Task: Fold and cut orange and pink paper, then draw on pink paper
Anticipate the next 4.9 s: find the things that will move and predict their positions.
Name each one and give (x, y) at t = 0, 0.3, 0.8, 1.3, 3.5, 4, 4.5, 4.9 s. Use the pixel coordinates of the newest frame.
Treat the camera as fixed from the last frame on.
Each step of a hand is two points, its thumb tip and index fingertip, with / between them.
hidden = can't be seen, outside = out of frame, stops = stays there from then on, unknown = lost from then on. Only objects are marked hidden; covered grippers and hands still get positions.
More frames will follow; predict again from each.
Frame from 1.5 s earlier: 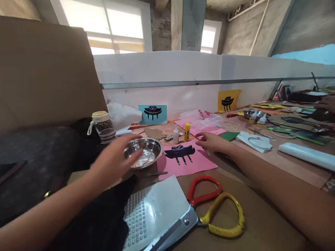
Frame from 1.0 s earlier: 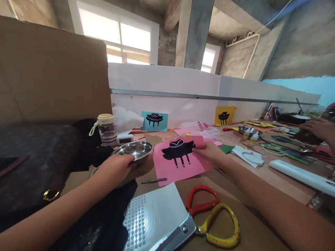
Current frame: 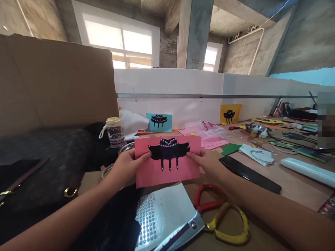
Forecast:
pink paper card with black hat design: (168, 160) (169, 161) (170, 173) (169, 176) (175, 123) stops
left hand: (154, 153)/(151, 156) (154, 154)/(152, 156) (156, 155)/(151, 136) (149, 162)/(154, 143) unknown
right hand: (186, 152)/(183, 150) (186, 152)/(184, 149) (184, 157)/(182, 155) (181, 160)/(179, 157) (179, 117)/(181, 116) (182, 115)/(184, 112) (176, 105)/(178, 102) (167, 135)/(164, 137)

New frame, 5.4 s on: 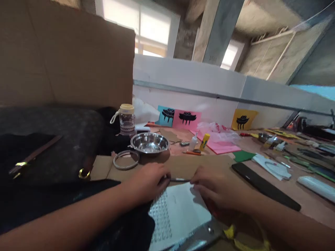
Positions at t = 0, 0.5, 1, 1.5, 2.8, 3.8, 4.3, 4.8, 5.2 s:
metal tweezers: (179, 180) (180, 173) (182, 185) (194, 163) stops
left hand: (168, 182)/(168, 184) (169, 174)/(167, 177) (174, 182)/(171, 183) (177, 205)/(176, 206) (175, 204)/(175, 203) (172, 208)/(175, 207) (172, 189)/(172, 192) (177, 198)/(177, 201) (175, 187)/(174, 191)
right hand: (196, 188)/(191, 187) (192, 182)/(186, 174) (189, 190)/(184, 186) (200, 163)/(197, 163) (192, 194)/(193, 202) (193, 195)/(187, 197) (193, 195)/(188, 197) (197, 226)/(187, 218) (196, 233)/(188, 223)

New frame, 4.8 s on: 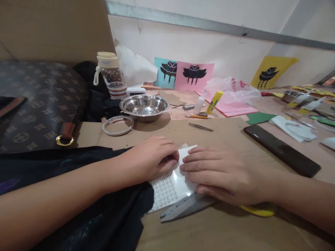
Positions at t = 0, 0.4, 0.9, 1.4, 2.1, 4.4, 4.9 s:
scissors with red and yellow handles: (209, 199) (209, 199) (209, 199) (209, 199) (209, 199) (216, 193) (241, 158)
black cloth: (73, 195) (73, 195) (73, 195) (73, 195) (73, 195) (40, 192) (12, 204)
left hand: (176, 161)/(176, 164) (173, 151)/(172, 155) (180, 147)/(179, 149) (179, 150)/(175, 152) (179, 146)/(171, 144) (99, 186)/(127, 176) (77, 145)/(75, 154)
right hand: (197, 190)/(186, 182) (196, 196)/(187, 186) (195, 193)/(186, 186) (195, 192)/(186, 187) (196, 191)/(187, 187) (197, 223)/(195, 207) (204, 138)/(197, 131)

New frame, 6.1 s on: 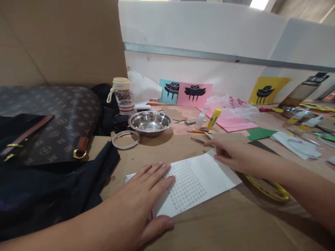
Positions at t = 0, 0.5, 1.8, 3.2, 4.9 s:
scissors with red and yellow handles: (241, 165) (239, 158) stops
white sheet of pearl stickers: (183, 185) (189, 190) (191, 193) stops
left hand: (169, 224)/(173, 182) (168, 222)/(180, 186) (175, 222)/(179, 187) (166, 243)/(170, 168) (158, 205)/(160, 187)
right hand: (213, 152)/(204, 146) (169, 138)/(166, 142) (129, 149)/(128, 153) unknown

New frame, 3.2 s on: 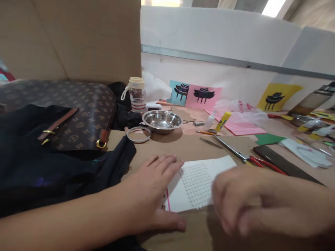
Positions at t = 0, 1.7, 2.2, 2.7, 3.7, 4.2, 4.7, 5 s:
left hand: (181, 229)/(183, 164) (172, 196)/(173, 181) (178, 196)/(172, 183) (179, 195)/(173, 180) (179, 194)/(173, 175) (175, 196)/(172, 172) (169, 219)/(176, 176) (166, 225)/(172, 178)

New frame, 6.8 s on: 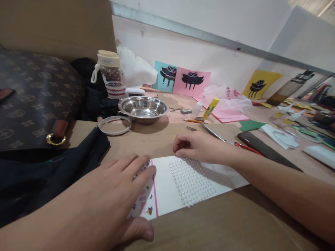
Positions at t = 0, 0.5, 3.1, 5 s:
white sheet of pearl stickers: (188, 181) (188, 181) (176, 179) (175, 180)
left hand: (147, 225)/(154, 173) (145, 223)/(154, 174) (130, 178)/(139, 175) (167, 173)/(163, 183)
right hand: (178, 154)/(177, 154) (178, 155)/(177, 153) (203, 189)/(179, 164) (205, 142)/(195, 128)

